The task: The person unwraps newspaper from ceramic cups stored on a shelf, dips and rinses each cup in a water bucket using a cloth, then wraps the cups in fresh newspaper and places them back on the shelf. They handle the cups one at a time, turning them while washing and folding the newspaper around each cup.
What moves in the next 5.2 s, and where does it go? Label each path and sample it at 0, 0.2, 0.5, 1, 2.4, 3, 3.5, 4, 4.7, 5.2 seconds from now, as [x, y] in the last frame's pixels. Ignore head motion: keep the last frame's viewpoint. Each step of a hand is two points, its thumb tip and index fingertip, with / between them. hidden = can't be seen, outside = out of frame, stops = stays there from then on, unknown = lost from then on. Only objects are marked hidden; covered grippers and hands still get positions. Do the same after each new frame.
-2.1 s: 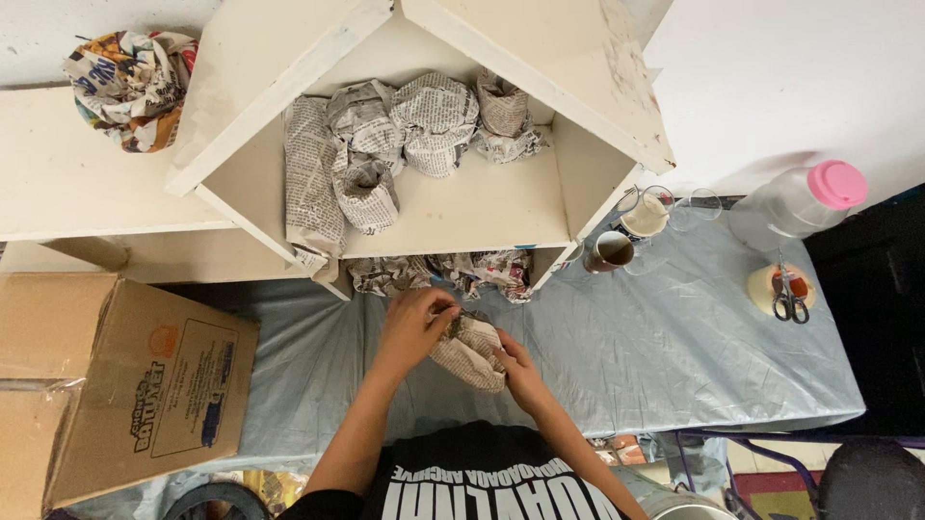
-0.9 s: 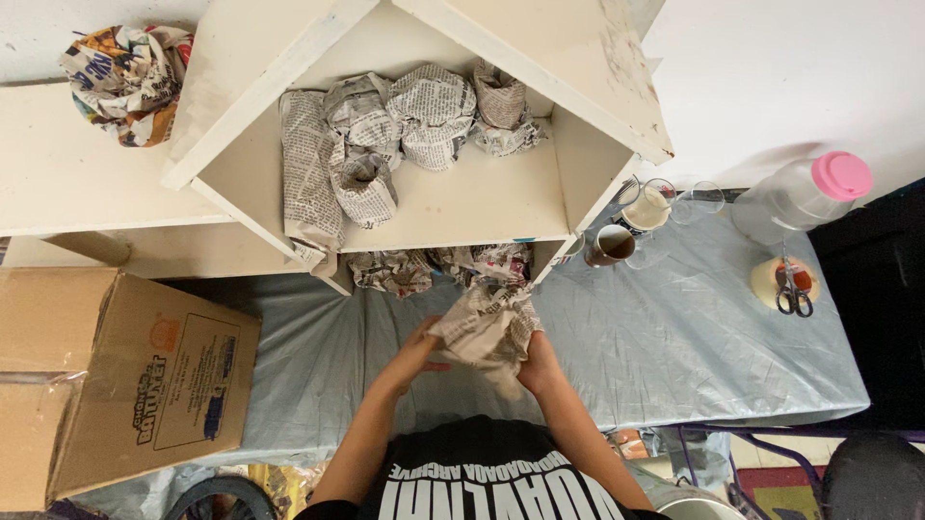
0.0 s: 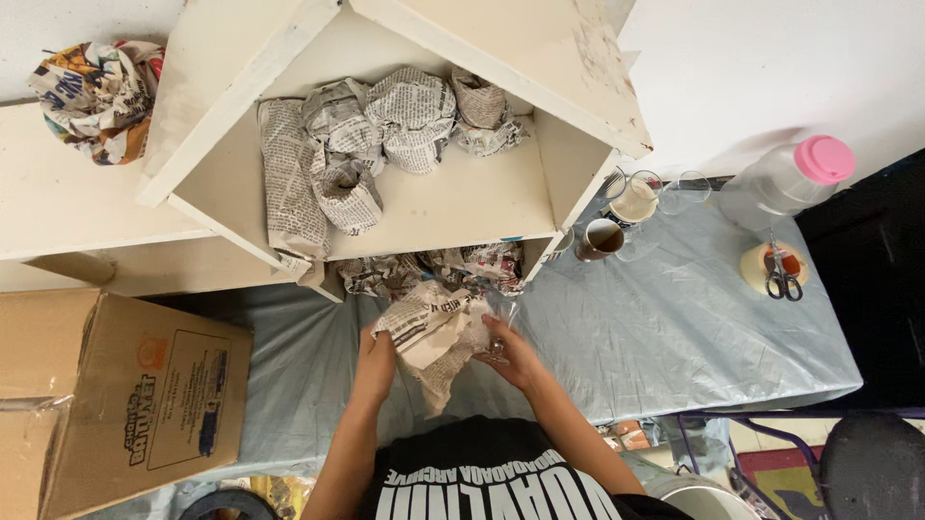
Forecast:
crumpled newspaper sheet: [434, 335] [418, 337] [412, 348] [426, 345] [474, 331] [470, 322] [496, 324] [492, 302] [501, 334] [489, 303]
small clear glass: [496, 324] [509, 333] [587, 298] [576, 228] [559, 245] stops
left hand: [386, 329]/[397, 316] [352, 326]/[362, 319] [357, 331]/[372, 323] [366, 324]/[384, 316] [418, 333]/[421, 306] [402, 317]/[422, 313] [460, 348]/[464, 286] [468, 317]/[473, 296] [465, 316]/[467, 311] [470, 301]/[451, 271]
right hand: [492, 320]/[482, 313] [513, 319]/[505, 318] [564, 297]/[575, 284] [560, 224]/[573, 203] [523, 298]/[514, 284] [538, 300]/[535, 282] [511, 303]/[496, 285] [529, 313]/[514, 284] [534, 323]/[513, 315] [509, 315]/[529, 284]

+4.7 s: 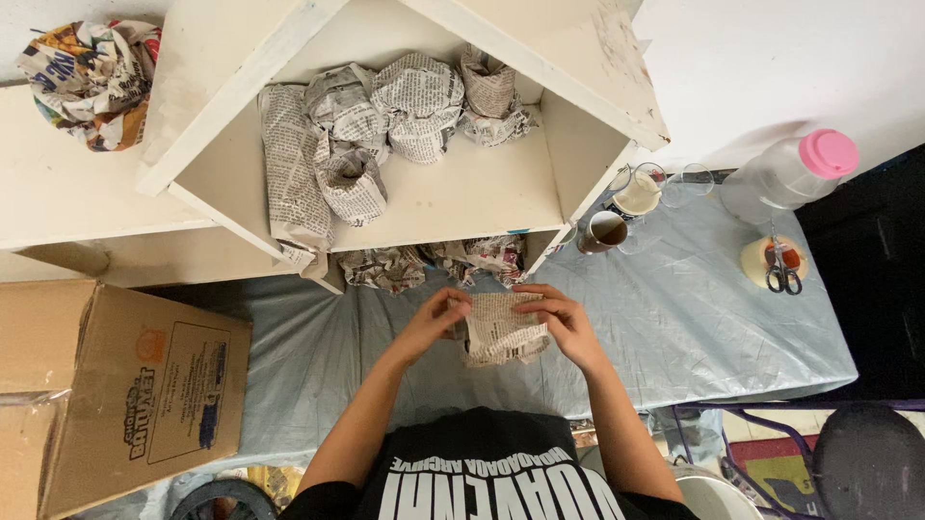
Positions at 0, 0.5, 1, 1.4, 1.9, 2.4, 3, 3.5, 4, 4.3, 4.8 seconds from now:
crumpled newspaper sheet: [502, 326] [489, 295] [467, 266] hidden hidden hidden hidden hidden hidden hidden hidden
newspaper sheet with photo and headline: [351, 186] [351, 186] [351, 186] [351, 186] [351, 186] [359, 173] [480, 286] [489, 302] [481, 303] [471, 301] [481, 314]
left hand: [466, 308]/[468, 303] [470, 293]/[451, 263] [472, 199]/[462, 185] [441, 274]/[435, 254] [419, 287]/[418, 264] [382, 200]/[370, 185] [442, 314]/[446, 290] [477, 322]/[467, 298] [437, 301]/[466, 284] [432, 300]/[462, 279] [447, 305]/[467, 293]
right hand: [535, 315]/[515, 308] [510, 307]/[531, 276] [467, 237]/[470, 218] [450, 238]/[464, 220] [467, 246]/[467, 230] [431, 263]/[412, 256] [505, 294]/[487, 280] [501, 328]/[520, 294] [521, 335]/[544, 299] [549, 346]/[584, 309] [508, 321]/[507, 299]

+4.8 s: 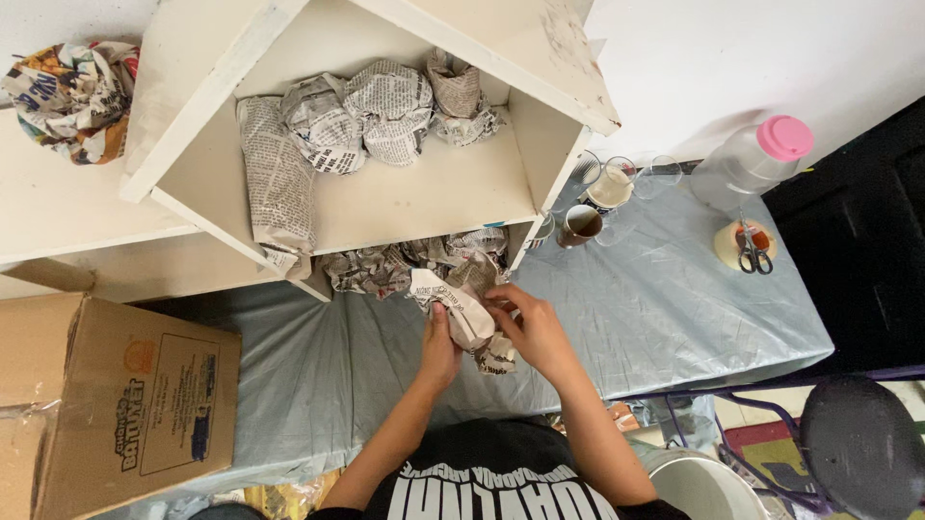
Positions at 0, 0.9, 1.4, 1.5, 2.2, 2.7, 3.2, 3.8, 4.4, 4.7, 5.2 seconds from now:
newspaper sheet with photo and headline: [465, 311] [427, 309] [420, 322] [421, 325] [429, 335] [458, 324] [467, 309] [465, 321] [464, 332] [455, 342] [454, 320]
pink ceramic cup: hidden [549, 311] [579, 278] [573, 273] [559, 259] stops
left hand: [433, 306]/[452, 294] [380, 301]/[403, 289] [377, 310]/[404, 303] [376, 312]/[401, 305] [380, 317]/[417, 307] [359, 310]/[406, 301] [414, 321]/[420, 320] [418, 338]/[432, 328] [415, 339]/[414, 331] [391, 350]/[377, 327] [399, 347]/[394, 347]
right hand: [491, 314]/[488, 293] [530, 331]/[546, 303] [558, 287]/[580, 267] [553, 280]/[577, 257] [554, 278]/[575, 266] [510, 303]/[508, 291] [516, 300]/[511, 296] [504, 342]/[505, 314] [521, 333]/[521, 314] [531, 345]/[527, 317] [513, 324]/[518, 325]

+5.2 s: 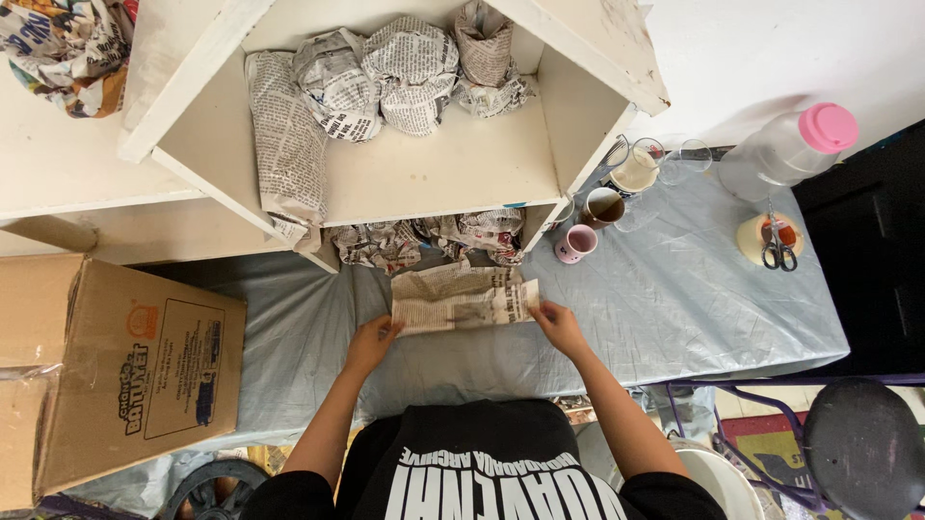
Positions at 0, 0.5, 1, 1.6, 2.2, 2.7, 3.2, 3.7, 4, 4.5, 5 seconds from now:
newspaper sheet with photo and headline: [462, 298] [459, 294] [461, 299] [476, 302] [470, 310] [477, 243] hidden hidden hidden hidden hidden
large newspaper sheet: [288, 142] [288, 142] [288, 142] [288, 142] [288, 142] [288, 142] [288, 142] [288, 142] [290, 134] [287, 156] [360, 254]
left hand: [406, 322]/[400, 322] [404, 304]/[394, 311] [422, 320]/[408, 317] [474, 314]/[472, 299] [466, 313]/[448, 303] [480, 209]/[473, 203] [483, 226]/[477, 214] [346, 232]/[331, 212] [331, 177]/[282, 134] [341, 226]/[273, 179] [385, 305]/[334, 270]
right hand: [523, 306]/[528, 307] [528, 282]/[537, 273] [450, 344]/[447, 310] [484, 309]/[474, 306] [478, 296]/[494, 281] [497, 236]/[512, 208] [468, 222]/[474, 203] [464, 210]/[469, 188] [415, 268]/[401, 251] [350, 145]/[336, 109] [379, 225]/[405, 183]

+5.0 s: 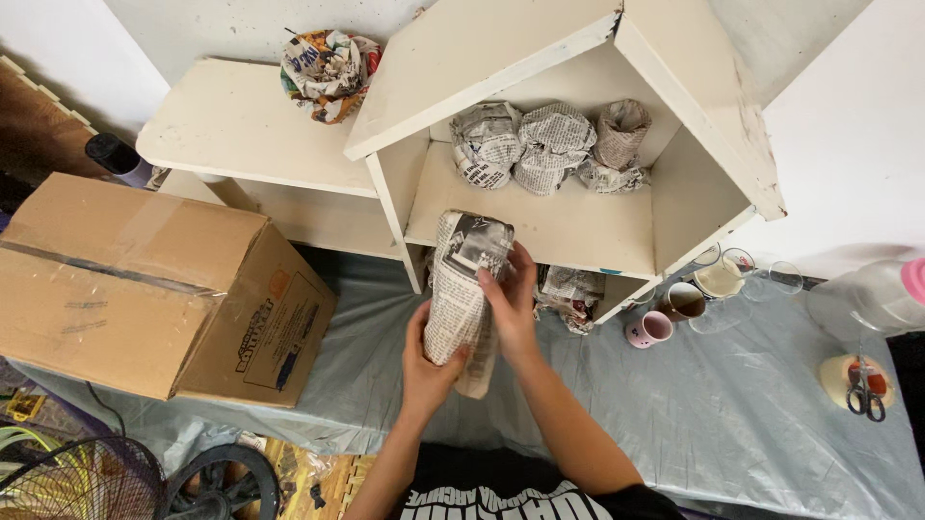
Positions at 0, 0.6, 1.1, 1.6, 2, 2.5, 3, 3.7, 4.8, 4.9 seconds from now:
large newspaper sheet: [465, 293] [505, 354] [533, 351] [536, 362] [538, 361] [542, 370] [545, 368] [539, 338] [503, 338] [501, 339]
left hand: [465, 345]/[430, 301] [493, 374]/[497, 355] [505, 387]/[505, 326] [496, 391]/[507, 332] [499, 386]/[505, 342] [493, 394]/[500, 356] [487, 367]/[505, 361] [478, 333]/[514, 342] [493, 344]/[513, 337] [492, 350]/[506, 340]
right hand: [484, 273]/[512, 243] [542, 356]/[540, 332] [554, 381]/[551, 350] [582, 349]/[586, 338] [582, 336]/[590, 305] [581, 338]/[577, 316] [590, 313]/[607, 281] [590, 355]/[604, 346] [498, 366]/[531, 323] [504, 371]/[533, 329]

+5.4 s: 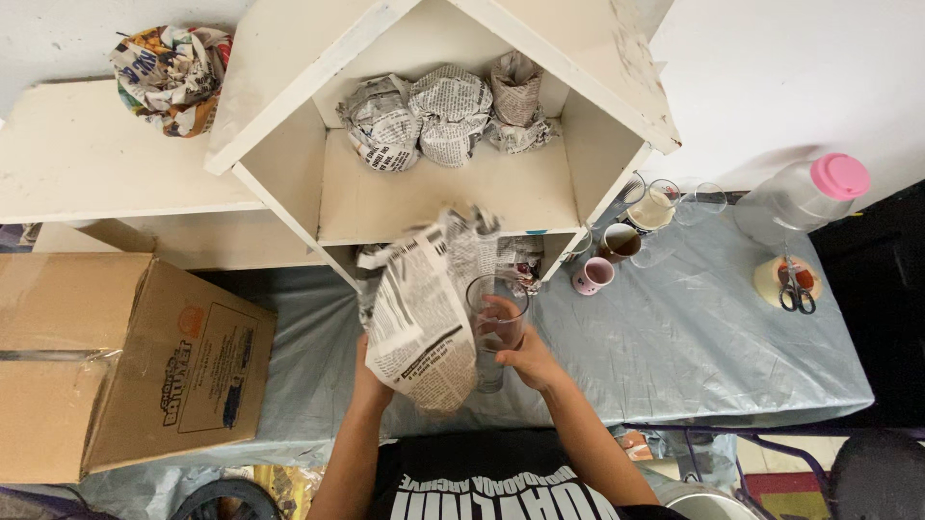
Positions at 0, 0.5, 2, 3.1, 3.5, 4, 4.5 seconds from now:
large newspaper sheet: [423, 315] [383, 327] [399, 329] [447, 310] [486, 298] [498, 317] [483, 300]
tall clear glass: [494, 326] [580, 314] [349, 146] [337, 147] stops
left hand: [396, 335]/[405, 329] [343, 340]/[354, 348] [344, 348]/[356, 351] [372, 336]/[370, 308] [398, 326]/[406, 323] [431, 353]/[442, 344] [423, 353]/[420, 339]
right hand: [499, 361]/[489, 300] [566, 350]/[588, 288] [334, 172]/[389, 105] [523, 326]/[512, 303] [528, 299]/[506, 277] [518, 269]/[511, 259] [517, 240]/[518, 203]

